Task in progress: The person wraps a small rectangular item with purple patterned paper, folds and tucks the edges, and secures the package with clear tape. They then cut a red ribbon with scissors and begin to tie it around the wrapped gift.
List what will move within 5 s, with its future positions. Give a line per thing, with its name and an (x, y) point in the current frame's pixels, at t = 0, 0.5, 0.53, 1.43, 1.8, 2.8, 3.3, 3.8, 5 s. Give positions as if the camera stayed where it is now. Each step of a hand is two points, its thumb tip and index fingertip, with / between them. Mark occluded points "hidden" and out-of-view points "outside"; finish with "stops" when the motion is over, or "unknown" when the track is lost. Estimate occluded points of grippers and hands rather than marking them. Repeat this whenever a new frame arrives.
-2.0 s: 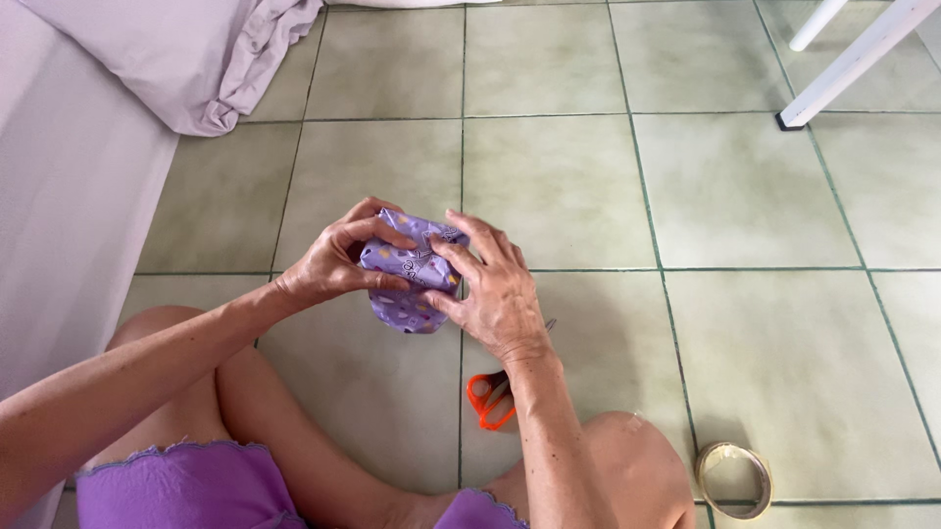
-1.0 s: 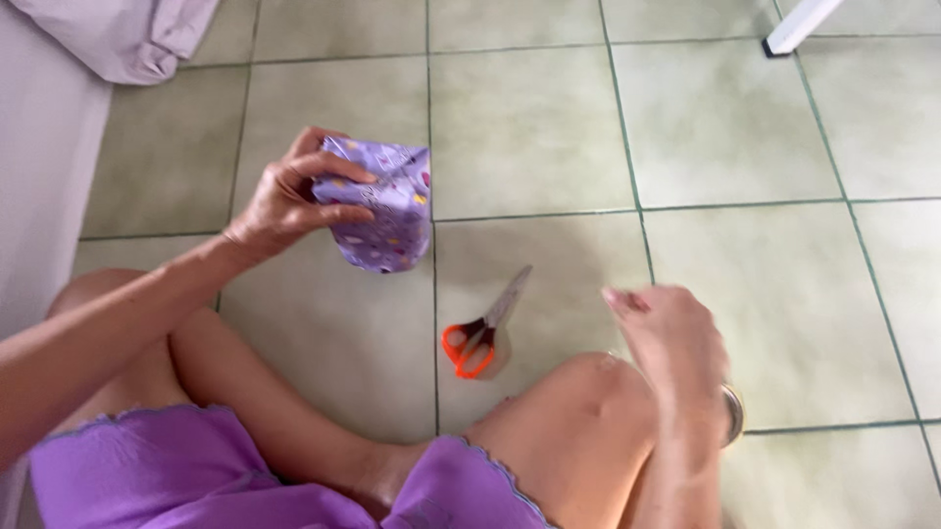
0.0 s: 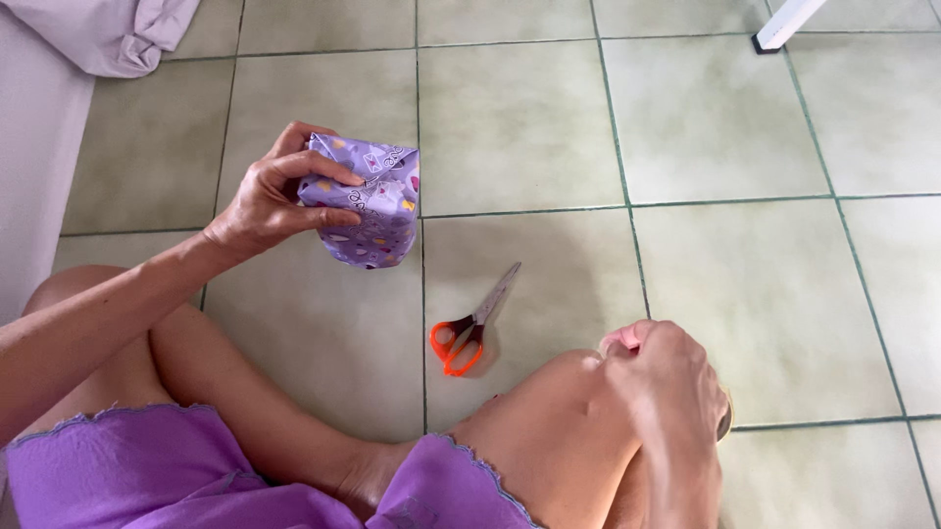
box in purple patterned wrapping paper: (363, 200) (362, 192) (362, 190) (343, 158) (344, 158) (346, 149) (344, 146) (326, 124) (347, 132)
small piece of clear tape: (593, 360) (363, 159) (357, 157) (342, 164) (340, 169) (334, 155) hidden hidden hidden
left hand: (353, 228)/(356, 187) (364, 228)/(355, 182) (363, 227)/(354, 181) (347, 207)/(332, 167) (345, 206)/(330, 167) (349, 199)/(325, 152) (348, 197)/(332, 151) (254, 125)/(310, 134) (310, 201)/(323, 133)
right hand: (615, 346)/(611, 351) (383, 158)/(391, 156) (377, 158)/(386, 157) (354, 168)/(371, 176) (350, 171)/(369, 187) (345, 164)/(443, 153) (376, 141)/(431, 151) (368, 219)/(409, 223) (318, 205)/(408, 155)

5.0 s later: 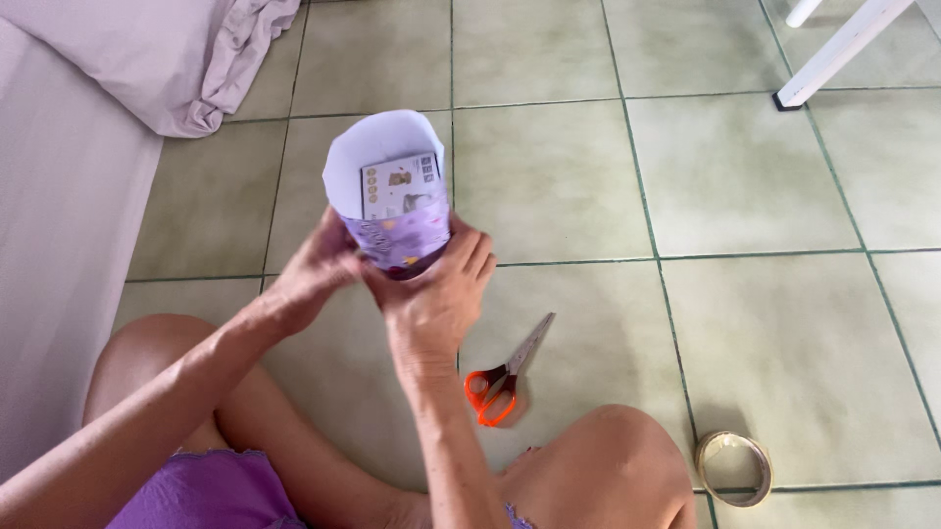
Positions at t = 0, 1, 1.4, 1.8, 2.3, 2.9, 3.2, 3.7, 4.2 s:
box in purple patterned wrapping paper: (390, 195) (398, 234) (354, 230) (372, 229) (376, 228) (393, 263) (392, 263) (398, 261) (386, 271)
left hand: (355, 257)/(367, 194) (338, 295)/(334, 189) (338, 299)/(335, 227) (356, 300)/(358, 212) (358, 288)/(367, 221) (357, 325)/(387, 264) (357, 320)/(387, 260) (367, 324)/(392, 262) (383, 288)/(393, 230)
right hand: (361, 260)/(445, 216) (379, 286)/(427, 228) (346, 302)/(409, 212) (363, 294)/(421, 207) (400, 273)/(464, 189) (419, 187)/(410, 186) (402, 194)/(384, 159) (396, 208)/(402, 201) (345, 261)/(345, 217)

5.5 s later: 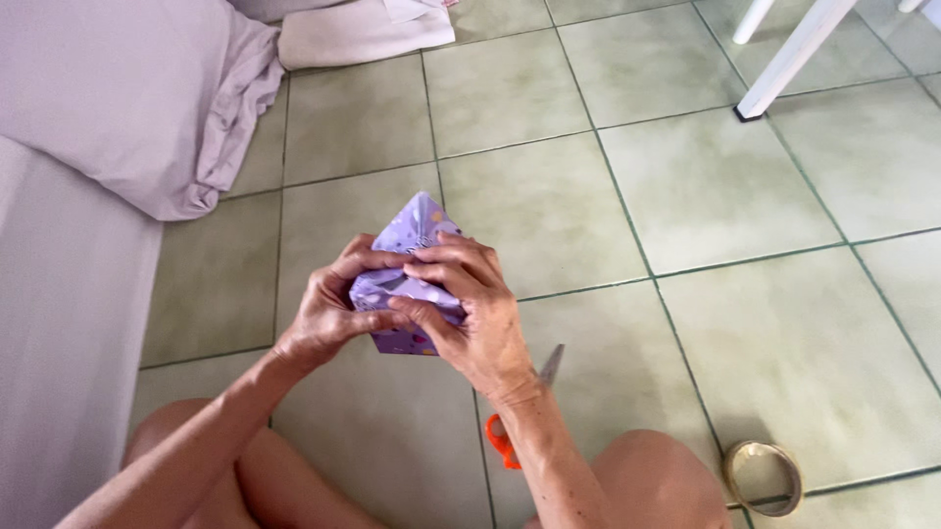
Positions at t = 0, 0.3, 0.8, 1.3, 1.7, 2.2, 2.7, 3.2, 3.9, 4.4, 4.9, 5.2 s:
box in purple patterned wrapping paper: (415, 276) (411, 275) (410, 284) (409, 277) (407, 270) (401, 272) (407, 289) (412, 293) (404, 279) (398, 280) (389, 294) (391, 301)
left hand: (401, 327)/(404, 269) (398, 326)/(405, 266) (400, 336)/(408, 283) (402, 329)/(356, 252) (396, 329)/(402, 261) (393, 335)/(392, 271) (392, 342)/(386, 269) (395, 343)/(402, 283) (387, 332)/(378, 270) (366, 357)/(347, 246) (365, 374)/(370, 289) (365, 374)/(378, 302)
right hand: (394, 302)/(408, 268) (388, 300)/(403, 273) (390, 293)/(404, 280) (401, 297)/(431, 283) (396, 285)/(426, 274) (403, 271)/(426, 274) (415, 272)/(433, 267) (465, 241)/(469, 221) (386, 329)/(444, 270) (376, 342)/(447, 278) (366, 366)/(420, 288) (366, 366)/(410, 296)

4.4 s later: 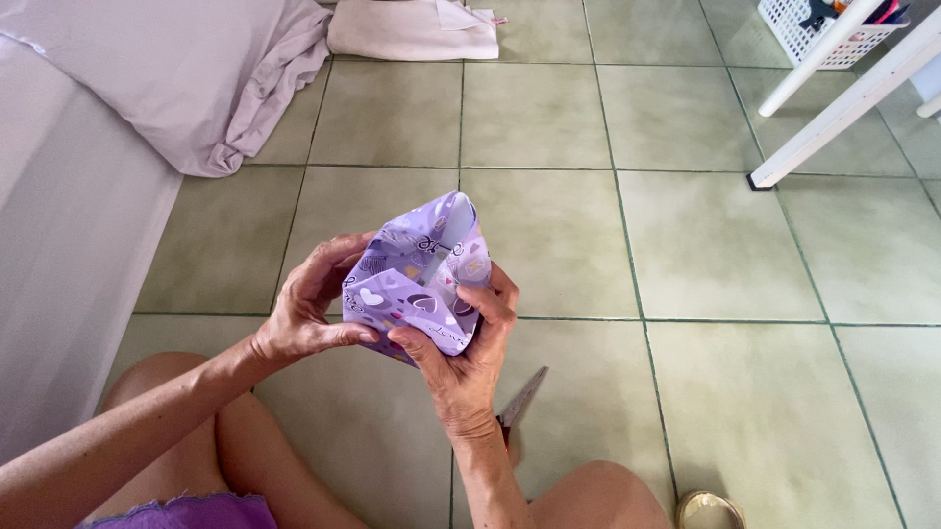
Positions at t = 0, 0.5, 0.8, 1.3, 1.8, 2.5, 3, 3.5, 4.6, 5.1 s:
box in purple patterned wrapping paper: (418, 279) (407, 291) (406, 298) (403, 332) (405, 326) (399, 312) (400, 315) (395, 338) (383, 320) (387, 317)
left hand: (373, 346)/(374, 238) (369, 363)/(389, 282) (369, 362)/(394, 296) (377, 301)/(389, 305) (378, 303)/(388, 289) (384, 368)/(400, 292) (381, 376)/(396, 307) (382, 376)/(395, 315) (383, 358)/(396, 284) (378, 355)/(385, 294)
right hand: (389, 335)/(466, 286) (375, 355)/(440, 291) (374, 355)/(427, 296) (406, 318)/(428, 311) (411, 317)/(431, 300) (407, 313)/(422, 302) (419, 283)/(435, 230) (411, 315)/(396, 271) (382, 349)/(403, 300) (609, 398)/(617, 392)

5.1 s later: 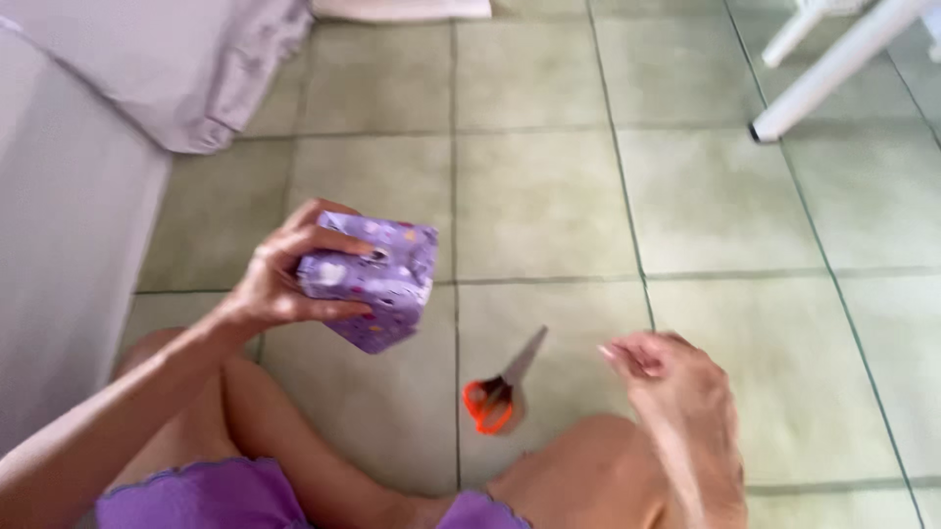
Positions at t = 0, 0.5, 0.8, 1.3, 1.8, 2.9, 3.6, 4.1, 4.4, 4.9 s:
box in purple patterned wrapping paper: (370, 278) (365, 289) (363, 289) (369, 288) (354, 268) (341, 255) (330, 239) (327, 215) (351, 213) (332, 224)
left hand: (364, 318)/(366, 254) (354, 332)/(358, 266) (357, 331)/(356, 267) (364, 335)/(361, 274) (356, 321)/(349, 261) (347, 299)/(331, 248) (338, 285)/(317, 232) (295, 201)/(297, 155) (301, 181)/(349, 190) (326, 236)/(382, 241)
right hand: (603, 349)/(611, 343) (634, 430)/(643, 456) (600, 462)/(625, 471) (427, 326)/(455, 332) (350, 260)/(386, 285) (346, 270)/(384, 262) (352, 237)/(377, 235) (467, 183)/(447, 184) (349, 322)/(460, 215) (322, 294)/(435, 185)

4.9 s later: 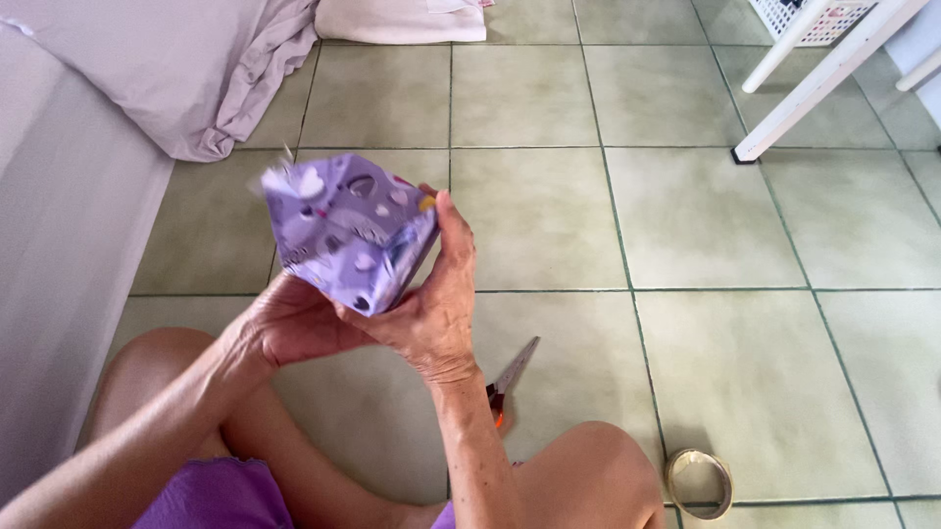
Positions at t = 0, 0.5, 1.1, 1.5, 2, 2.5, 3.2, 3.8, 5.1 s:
box in purple patterned wrapping paper: (350, 232) (368, 236) (391, 257) (394, 257) (391, 258) (373, 267) (380, 265) (403, 259) (426, 292)
small piece of clear tape: (287, 156) (317, 150) hidden hidden hidden hidden hidden hidden hidden
left hand: (343, 244)/(393, 252) (342, 258)/(380, 256) (363, 247)/(384, 240) (361, 243)/(388, 219) (352, 318)/(379, 226) (358, 345)/(361, 254) (358, 346)/(375, 257) (361, 328)/(398, 257) (409, 330)/(429, 295)
right hand: (337, 297)/(447, 198) (339, 294)/(387, 216) (353, 311)/(379, 248) (358, 308)/(389, 234) (344, 304)/(414, 240) (308, 326)/(400, 254) (325, 310)/(411, 247) (347, 307)/(415, 228) (436, 275)/(454, 280)

